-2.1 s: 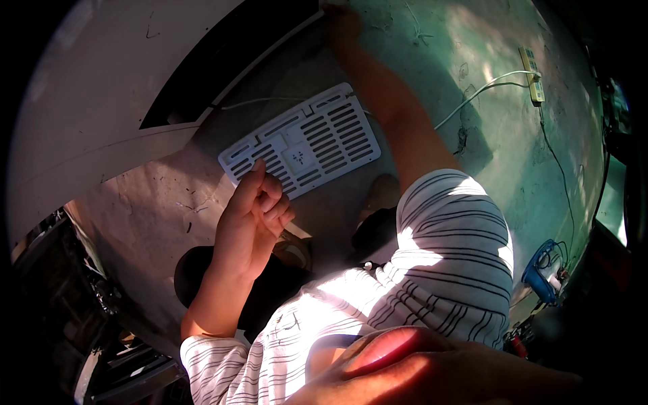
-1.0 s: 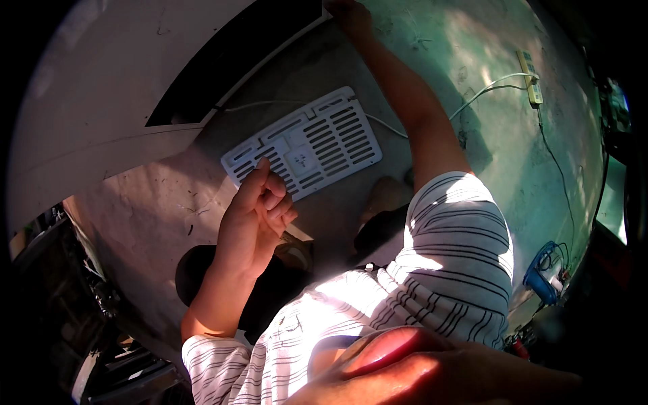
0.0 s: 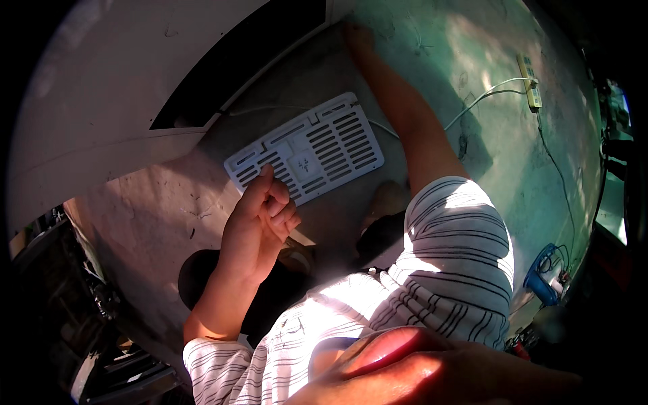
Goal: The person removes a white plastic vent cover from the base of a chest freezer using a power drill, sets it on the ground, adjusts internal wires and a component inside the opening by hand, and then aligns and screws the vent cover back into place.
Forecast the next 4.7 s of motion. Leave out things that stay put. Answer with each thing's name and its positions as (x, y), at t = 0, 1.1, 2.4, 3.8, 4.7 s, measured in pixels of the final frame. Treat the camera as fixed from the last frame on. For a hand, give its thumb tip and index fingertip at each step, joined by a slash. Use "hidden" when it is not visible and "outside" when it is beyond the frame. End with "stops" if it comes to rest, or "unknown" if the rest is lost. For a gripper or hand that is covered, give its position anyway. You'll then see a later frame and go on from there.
right hand: (336, 23)/(343, 18) (341, 3)/(343, 2) (339, 10)/(342, 11) (337, 18)/(340, 20) (336, 42)/(339, 37)

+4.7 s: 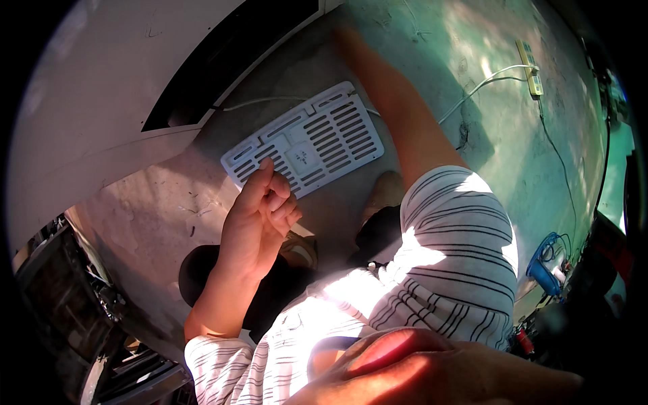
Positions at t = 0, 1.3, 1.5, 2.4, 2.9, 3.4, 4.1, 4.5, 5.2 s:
left hand: (263, 163)/(276, 196) (264, 165)/(274, 197) (266, 165)/(277, 197) (263, 165)/(273, 199) (264, 162)/(275, 195) (268, 157)/(279, 184) (268, 145)/(279, 176) (268, 152)/(274, 184) (266, 158)/(277, 189)
right hand: (329, 31)/(331, 27) (324, 5)/(330, 10) (324, 10)/(331, 9) (328, 14)/(332, 14) (326, 7)/(330, 8) outside outside outside outside

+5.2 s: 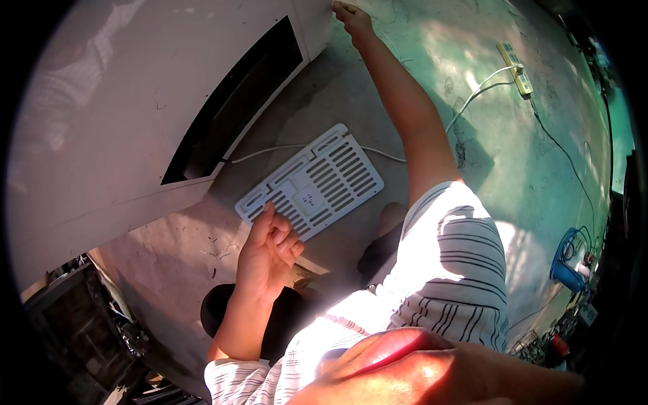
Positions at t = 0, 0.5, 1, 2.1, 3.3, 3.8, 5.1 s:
white slotted plastic vent cover: (311, 186) (311, 186) (311, 186) (311, 186) (294, 204) (209, 234) (226, 221)
right hand: (334, 4)/(333, 5) outside/(341, 1) outside (350, 22)/(349, 28) (305, 150)/(309, 148) (219, 201)/(220, 198) (226, 81)/(230, 78)

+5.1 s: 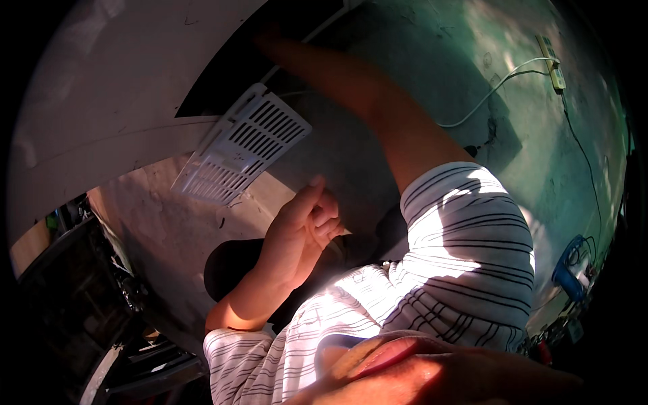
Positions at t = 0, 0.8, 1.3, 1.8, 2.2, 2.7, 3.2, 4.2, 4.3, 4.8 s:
left hand: (312, 178)/(316, 218) (300, 184)/(306, 221) (310, 183)/(312, 220) (300, 181)/(306, 219) (302, 182)/(307, 217) (308, 180)/(311, 217) (308, 179)/(312, 215) (313, 179)/(320, 210) (314, 180)/(323, 210) (315, 178)/(326, 209)
right hand: (247, 27)/(251, 24) (234, 33)/(236, 30) outside/(287, 1) outside/(279, 5) outside/(280, 5) outside outside (266, 9)/outside (267, 2)/(272, 1) outside

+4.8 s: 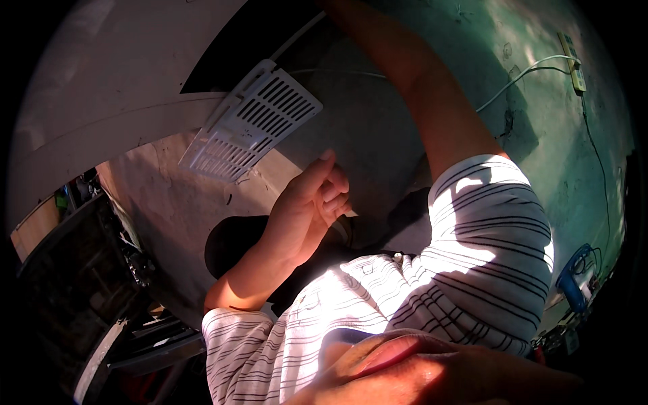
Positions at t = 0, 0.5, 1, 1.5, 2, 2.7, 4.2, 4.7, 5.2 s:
left hand: (322, 155)/(331, 187) (319, 154)/(318, 186) (326, 153)/(326, 183) (333, 145)/(331, 179) (325, 142)/(330, 173) (332, 140)/(337, 170) (279, 63)/(280, 42) (229, 41)/(221, 27) (229, 24)/(219, 13)
right hand: outside outside (299, 4)/outside outside outside outside (291, 64)/(279, 68) (337, 63)/(330, 66) (356, 67)/(350, 71)

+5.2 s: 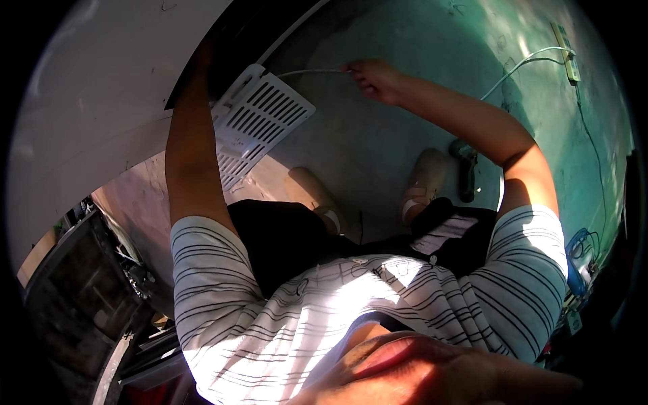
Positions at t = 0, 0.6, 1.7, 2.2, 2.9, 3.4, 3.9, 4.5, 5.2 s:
left hand: (213, 27)/(201, 15) (222, 20)/(207, 11) (228, 17)/(211, 9) (226, 19)/(210, 12) (229, 39)/(207, 25) outside outside stops
right hand: (349, 66)/(343, 71) (349, 71)/(342, 76) (341, 75)/(333, 79) (342, 77)/(333, 81) (365, 65)/(354, 69) (380, 82)/(366, 83) (388, 84)/(375, 86) stops

